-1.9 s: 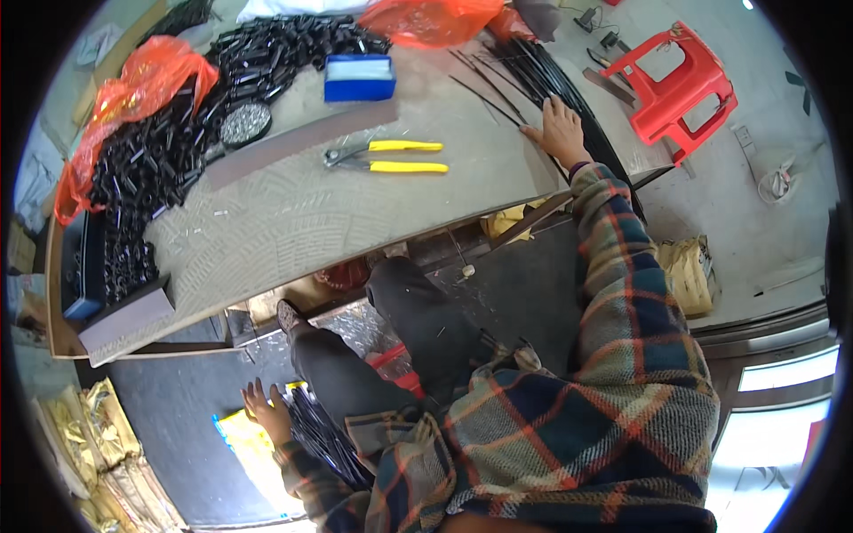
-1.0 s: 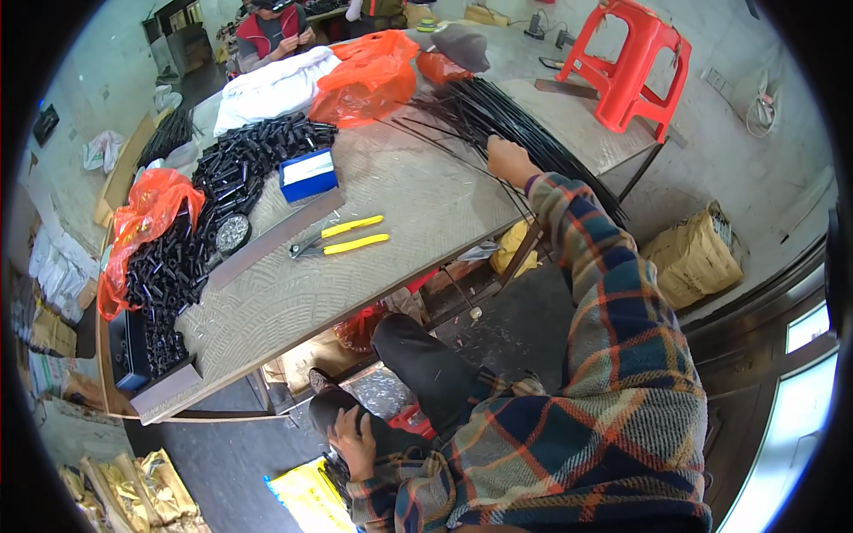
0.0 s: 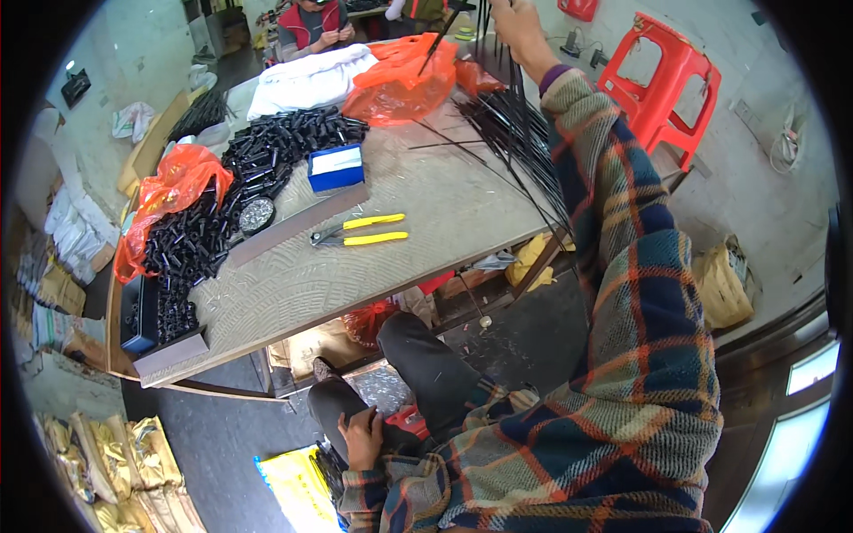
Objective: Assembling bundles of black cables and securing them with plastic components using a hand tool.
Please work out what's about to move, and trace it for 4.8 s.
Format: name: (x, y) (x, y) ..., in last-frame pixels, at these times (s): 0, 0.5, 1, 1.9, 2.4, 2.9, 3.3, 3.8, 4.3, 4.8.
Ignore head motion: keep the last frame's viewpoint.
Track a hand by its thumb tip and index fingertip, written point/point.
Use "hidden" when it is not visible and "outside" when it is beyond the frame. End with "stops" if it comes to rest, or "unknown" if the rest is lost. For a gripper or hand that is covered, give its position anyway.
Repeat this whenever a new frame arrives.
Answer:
bundle of thin black rods: (507, 33) (376, 96) (286, 271) (286, 234) (238, 272) (262, 283) (252, 281) (227, 307) (266, 287) (279, 288)
left hand: (380, 417)/(374, 410) (407, 317)/(396, 288) (260, 222)/(273, 200) (259, 188)/(291, 182) (212, 225)/(227, 209) (247, 237)/(264, 223) (228, 237)/(243, 217) (215, 246)/(232, 222) (252, 242)/(265, 217) (251, 233)/(272, 212)
right hand: outside (365, 95)/(371, 103) (318, 262)/(309, 278) (265, 172)/(272, 161) (349, 312)/(336, 272) (284, 240)/(281, 245) (276, 259)/(286, 252) outside/(337, 3) (288, 271)/(296, 265) (290, 282)/(296, 284)

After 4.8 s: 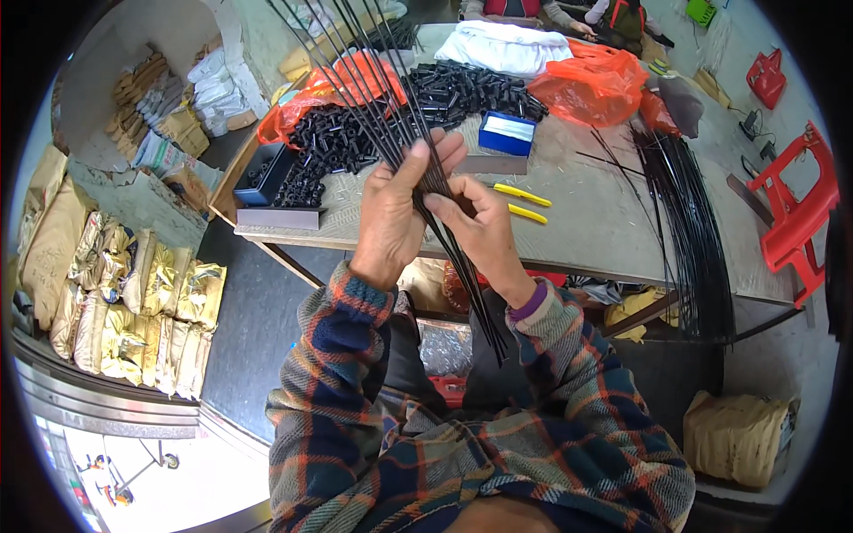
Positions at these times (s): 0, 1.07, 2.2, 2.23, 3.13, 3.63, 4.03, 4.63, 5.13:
bundle of thin black rods: (426, 193) (430, 189) (432, 221) (428, 224) (432, 229) stops
left hand: (418, 142)/(442, 135) (453, 167)/(453, 140) (424, 139)/(437, 127) (413, 143)/(426, 131) (441, 265)/(448, 211) (425, 243)/(447, 208) (423, 240)/(448, 204) (419, 235)/(447, 206) (419, 234)/(448, 203)
right hand: (431, 199)/(435, 203) (537, 216)/(536, 202) (437, 262)/(427, 261) (432, 266)/(423, 266) (482, 201)/(475, 199) (508, 126)/(508, 128) (465, 153)/(461, 150) (471, 153)/(464, 152) (465, 147)/(463, 144)

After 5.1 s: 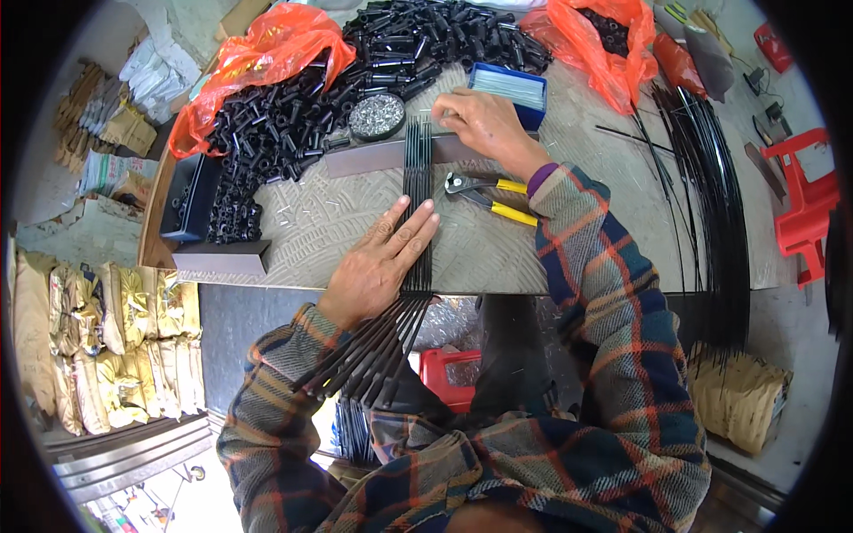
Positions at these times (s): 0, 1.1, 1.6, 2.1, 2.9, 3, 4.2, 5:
bundle of thin black rods: (417, 260) (418, 264) (419, 264) (413, 279) hidden hidden (424, 258) (410, 352)
thin silver wire: (429, 115) hidden (432, 120) (431, 126) (429, 135) (429, 135) (417, 120) hidden
left hand: (398, 261)/(435, 217) (411, 274)/(434, 216) (405, 262)/(436, 218) (437, 320)/(433, 239) unknown
right hand: (449, 119)/(444, 114) (477, 118)/(472, 116) (449, 118)/(448, 112) (516, 75)/(517, 76) (458, 128)/(447, 127) (458, 128)/(447, 127) (514, 84)/(514, 83) (512, 293)/(456, 310)

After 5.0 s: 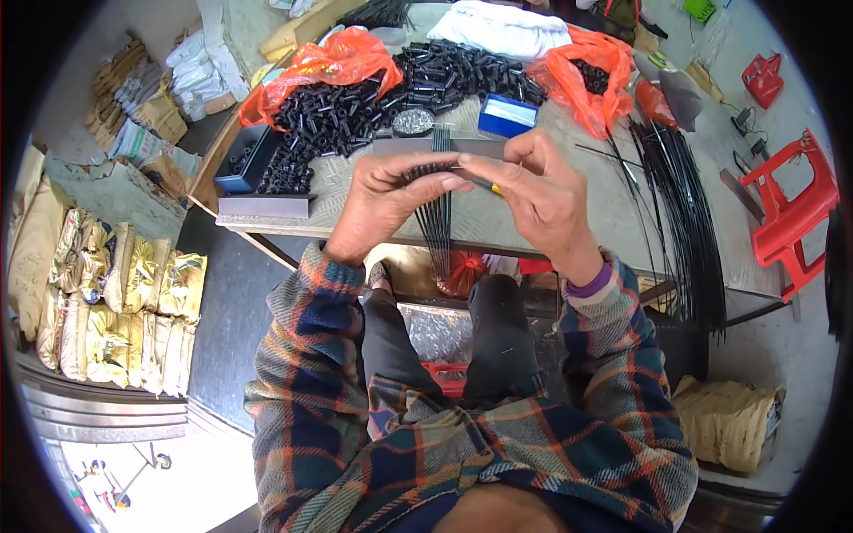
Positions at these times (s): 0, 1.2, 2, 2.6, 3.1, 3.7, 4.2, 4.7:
bundle of thin black rods: (436, 213) (443, 225) (526, 313) (437, 291) (424, 329) (439, 335) (446, 338) (438, 339)
thin silver wire: hidden hidden hidden (453, 377) (436, 340) (412, 284) (422, 287) (419, 282)
thin silver wire: (450, 165) (433, 178) hidden hidden hidden (418, 275) (429, 275) (417, 275)
left hand: (449, 180)/(464, 157) (462, 213)/(464, 186) (439, 273)/(411, 243) (460, 334)/(448, 327) (416, 315)/(439, 305) (433, 290)/(445, 292) (445, 294)/(459, 285) (433, 288)/(444, 289)
right hand: (501, 180)/(470, 157) (472, 181)/(468, 162) (683, 444)/(689, 426) (448, 369)/(438, 368) (440, 373)/(429, 366) (440, 276)/(443, 273) (468, 267)/(473, 261) (460, 105)/(453, 101)

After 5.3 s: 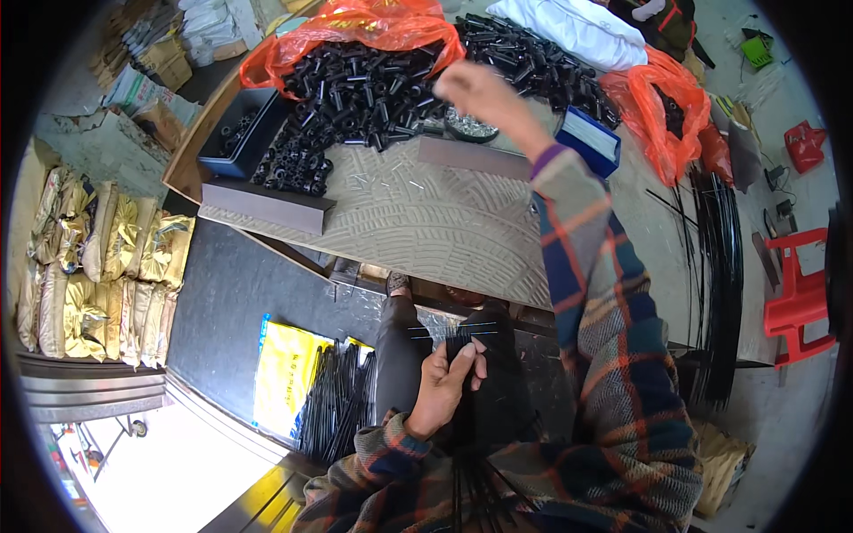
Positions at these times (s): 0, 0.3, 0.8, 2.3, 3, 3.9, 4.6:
bundle of thin black rods: (467, 406) (467, 409) (482, 419) (498, 448) (506, 449) (503, 448) (492, 436)
thin silver wire: (453, 336) (455, 338) (480, 348) (509, 391) (523, 389) (518, 378) (493, 370)
thin silver wire: (453, 326) (454, 328) (480, 338) (513, 382) (525, 381) (515, 371) (498, 362)
black plastic runner sleeve: hidden hidden (532, 291) (498, 324) (515, 330) (519, 341) (556, 376)
small black plastic notch cap: hidden hidden (495, 330) (479, 363) (498, 372) (493, 378) (468, 358)
left hand: (472, 347)/(480, 350) (474, 349)/(483, 351) (465, 351)/(480, 354) (492, 410)/(479, 372) (501, 408)/(484, 373) (497, 398)/(481, 374) (480, 390)/(462, 364)
right hand: (443, 92)/(440, 89) (439, 117)/(445, 103) (497, 317)/(487, 308) (462, 345)/(482, 342) (477, 354)/(504, 352) (475, 382)/(508, 363) (539, 358)/(513, 343)

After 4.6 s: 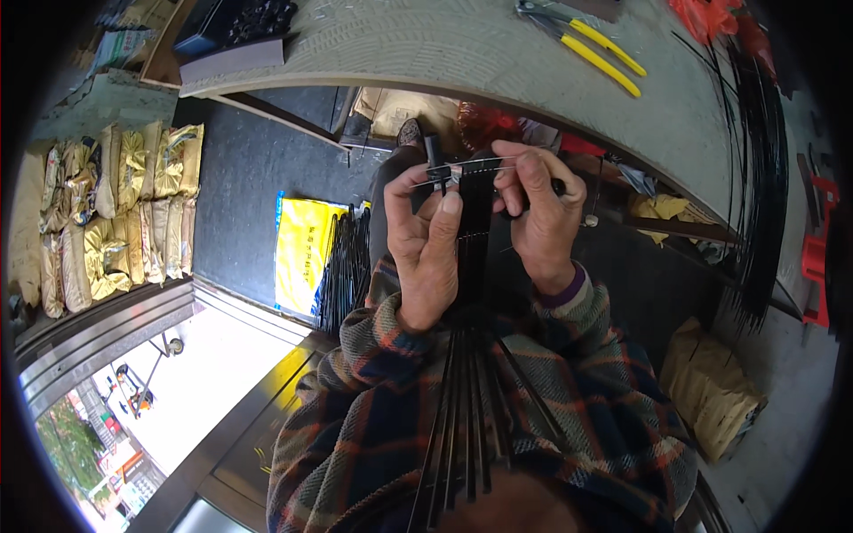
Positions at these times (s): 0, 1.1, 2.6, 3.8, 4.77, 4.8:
bundle of thin black rods: (471, 266) (461, 285) (471, 277) (453, 286) (449, 296) (451, 296)
thin silver wire: (469, 175) (441, 190) (487, 182) (459, 180) (417, 198) (420, 197)
thin silver wire: (473, 163) (443, 182) (487, 176) (459, 174) (422, 187) (424, 186)
black plastic runner sleeve: (556, 188) (483, 225) (467, 132) (426, 147) (377, 169) (378, 169)
small black plastic notch cap: (435, 157) (404, 174) hidden (416, 106) (351, 131) (351, 129)
left hand: (452, 199)/(429, 168) (404, 206)/(402, 178) (458, 197)/(463, 174) (421, 201)/(429, 184) (387, 216)/(402, 190) (386, 217)/(400, 193)
right hand: (527, 155)/(496, 143) (442, 208)/(446, 187) (437, 134)/(421, 94) (437, 198)/(488, 80) (418, 221)/(421, 200) (416, 223)/(419, 200)

